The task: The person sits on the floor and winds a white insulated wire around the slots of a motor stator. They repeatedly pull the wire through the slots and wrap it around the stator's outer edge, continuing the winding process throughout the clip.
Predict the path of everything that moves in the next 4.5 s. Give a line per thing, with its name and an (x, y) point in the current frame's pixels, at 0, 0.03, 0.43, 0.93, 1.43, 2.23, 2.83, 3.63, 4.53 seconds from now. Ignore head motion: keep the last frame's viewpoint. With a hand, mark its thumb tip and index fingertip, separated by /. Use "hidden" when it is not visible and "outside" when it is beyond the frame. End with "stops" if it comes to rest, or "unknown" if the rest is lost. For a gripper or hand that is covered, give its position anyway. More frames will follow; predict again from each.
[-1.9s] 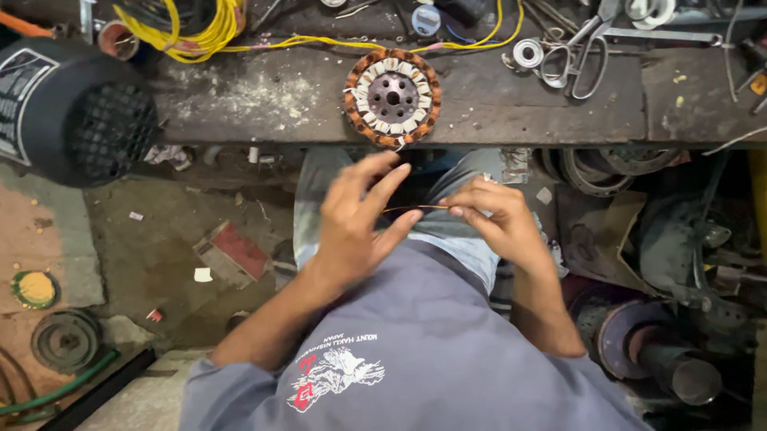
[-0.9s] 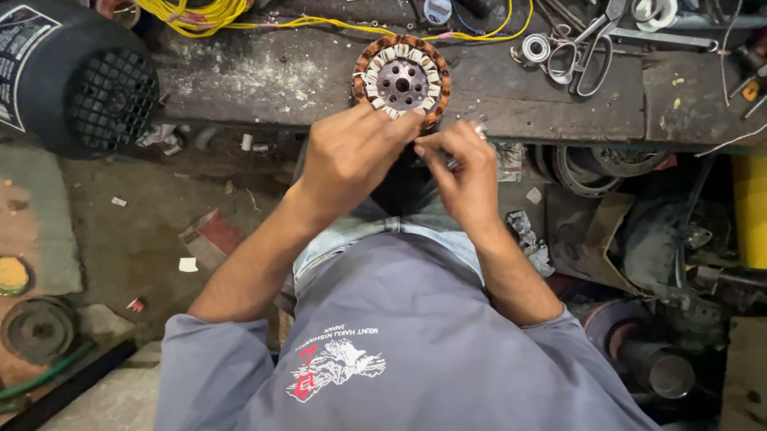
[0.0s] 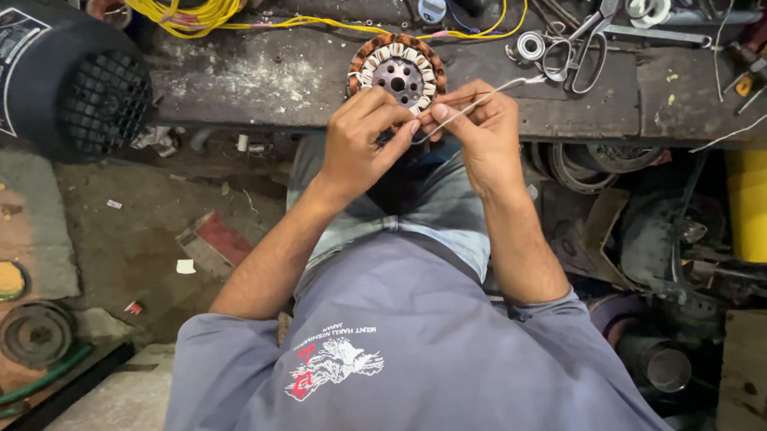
white insulated wire: (448, 121) (448, 121) (433, 148) (411, 138) (397, 142) (396, 144) (397, 147) (366, 110) (390, 67)
left hand: (416, 124)/(409, 119) (416, 123)/(409, 120) (419, 131)/(415, 141) (407, 126)/(408, 130) (310, 41)/(304, 47) (309, 40)/(301, 48) (310, 43)/(302, 52) (364, 130)/(374, 139) (404, 75)/(407, 65)
right hand: (439, 105)/(442, 102) (439, 106)/(442, 102) (442, 116)/(444, 110) (439, 104)/(443, 99) (435, 95)/(436, 92) (430, 97)/(432, 89) (425, 98)/(424, 90) (418, 102)/(423, 95) (430, 141)/(437, 138)

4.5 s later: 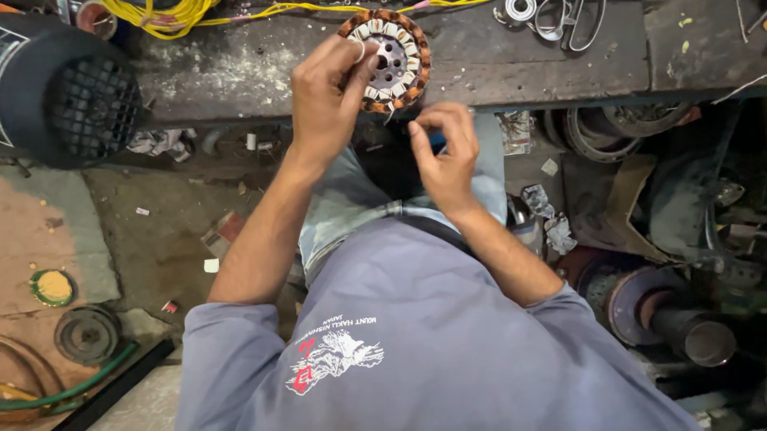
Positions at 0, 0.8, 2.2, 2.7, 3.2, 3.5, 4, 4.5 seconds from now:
white insulated wire: (361, 50) (365, 103) (417, 131) (422, 138) (459, 145) (461, 148) (485, 158) (458, 169)
left hand: (374, 57)/(375, 46) (344, 115)/(356, 103) (407, 63)/(430, 43) (383, 79)/(388, 67) (386, 106)/(390, 97) (405, 116)/(419, 96) (398, 116)/(406, 87) (399, 116)/(402, 96)
right hand: (415, 123)/(421, 120) (475, 191)/(484, 204) (434, 162)/(437, 181) (466, 188)/(474, 207) (514, 181)/(511, 199) (509, 180)/(504, 195) (566, 180)/(552, 192) (546, 197)/(553, 223)

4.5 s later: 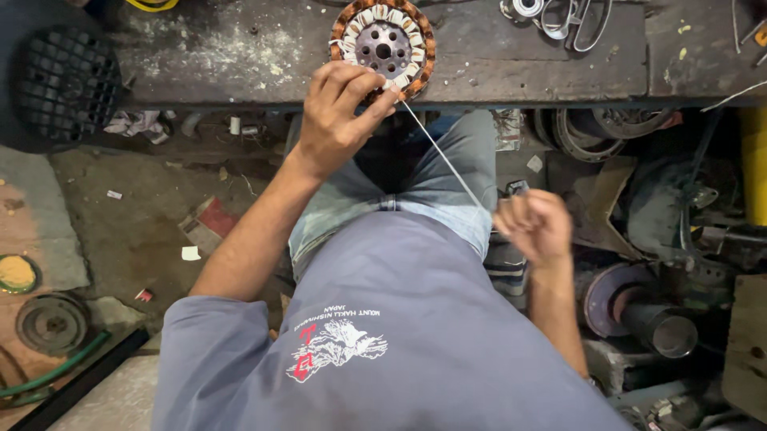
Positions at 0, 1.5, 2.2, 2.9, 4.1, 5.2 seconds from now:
white insulated wire: (448, 164) (421, 166) (414, 166) (412, 183) (423, 143) (400, 156)
left hand: (392, 107)/(396, 87) (387, 112)/(406, 94) (390, 125)/(389, 104) (390, 132)/(394, 111) (351, 158)/(360, 149) (381, 164)/(387, 165)
right hand: (535, 196)/(541, 221) (458, 167)/(456, 186) (421, 232)/(420, 181) (455, 172)/(443, 216) (541, 142)/(533, 151) (447, 175)/(449, 174)

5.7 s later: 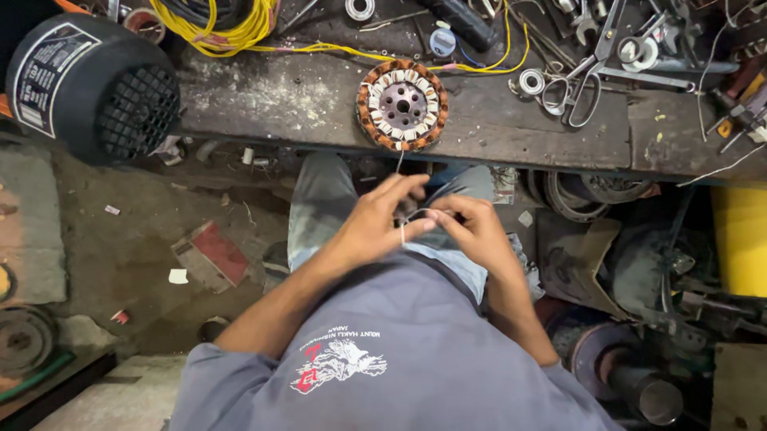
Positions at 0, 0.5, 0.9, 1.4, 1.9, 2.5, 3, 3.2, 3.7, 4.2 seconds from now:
white insulated wire: (407, 219) (409, 198) (376, 212) (364, 211) (307, 156) (400, 206) (409, 207) (396, 186) (392, 162) (384, 163)
left hand: (431, 225)/(426, 181) (397, 196)/(394, 177) (400, 196)/(390, 211) (392, 189)/(377, 195) (287, 141)/(271, 129) (394, 168)/(396, 157) (394, 174)/(396, 190) (388, 165)/(387, 166) (400, 181)/(385, 162) (379, 175)/(380, 188)
right hand: (437, 215)/(435, 212) (449, 195)/(443, 194) (428, 206)/(427, 203) (439, 193)/(436, 187) (446, 133)/(449, 130) (431, 150)/(441, 149) (430, 152)/(439, 150) (440, 120)/(447, 121) (432, 112)/(437, 114) (433, 108)/(439, 109)

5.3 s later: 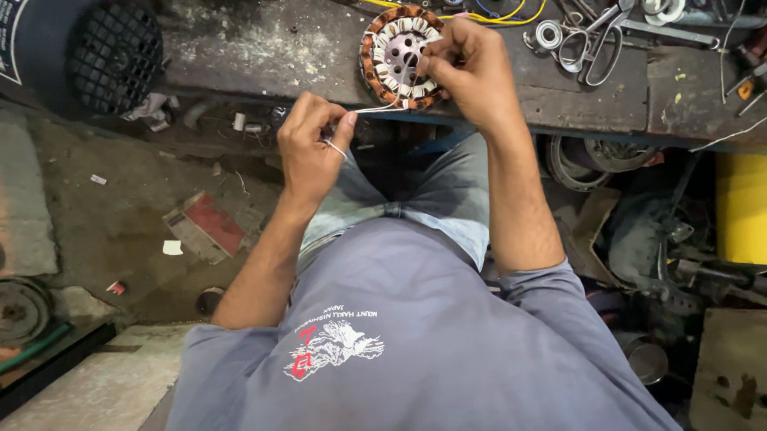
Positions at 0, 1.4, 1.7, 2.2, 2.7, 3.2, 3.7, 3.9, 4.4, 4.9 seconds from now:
white insulated wire: (366, 110) (375, 128) (382, 122) (348, 127) (456, 136) (454, 155) (447, 158) (435, 142) (475, 154) (489, 158)
left hand: (353, 114)/(342, 117) (397, 90)/(402, 75) (399, 88)/(395, 83) (401, 89)/(411, 62) (428, 43)/outside (418, 60)/outside (399, 78)/(429, 31) (391, 58)/(410, 31) (395, 76)/(403, 68) (413, 118)/(418, 106)
right hand: (422, 62)/(438, 59) (413, 86)/(417, 73) (418, 117)/(422, 123) (415, 143)/(415, 154) (568, 241)/(564, 247) (530, 246)/(525, 248) (549, 199)/(561, 194) (441, 198)/(439, 184) (532, 195)/(525, 215) (581, 193)/(560, 199)

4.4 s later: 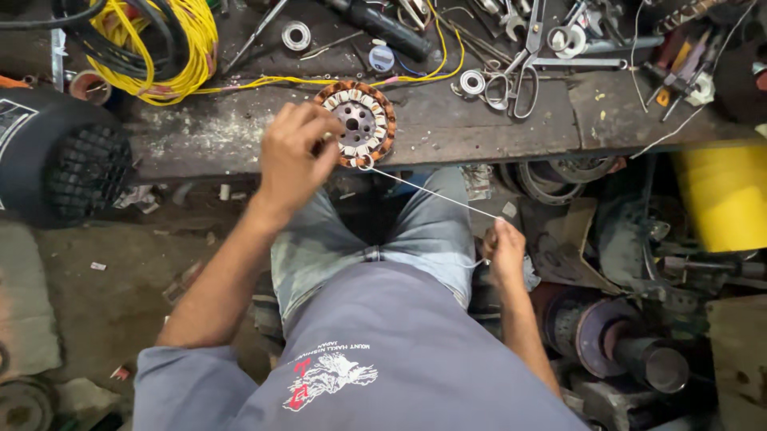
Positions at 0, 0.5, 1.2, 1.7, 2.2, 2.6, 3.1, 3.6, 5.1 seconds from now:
white insulated wire: (431, 193) (456, 191) (375, 201) (380, 191) (370, 203) (378, 195) (363, 191) (363, 180) (365, 181)
left hand: (335, 139)/(340, 132) (361, 171)/(361, 161) (344, 160)/(346, 148) (356, 172)/(354, 156) (355, 172)/(352, 162) stops
right hand: (501, 221)/(499, 240) (547, 212)/(528, 220) (412, 213)/(417, 190) (381, 201)/(382, 213) (373, 218)/(374, 227) (386, 215)/(379, 221) (379, 208)/(370, 221) (388, 191)/(378, 205) (392, 187)/(384, 201)

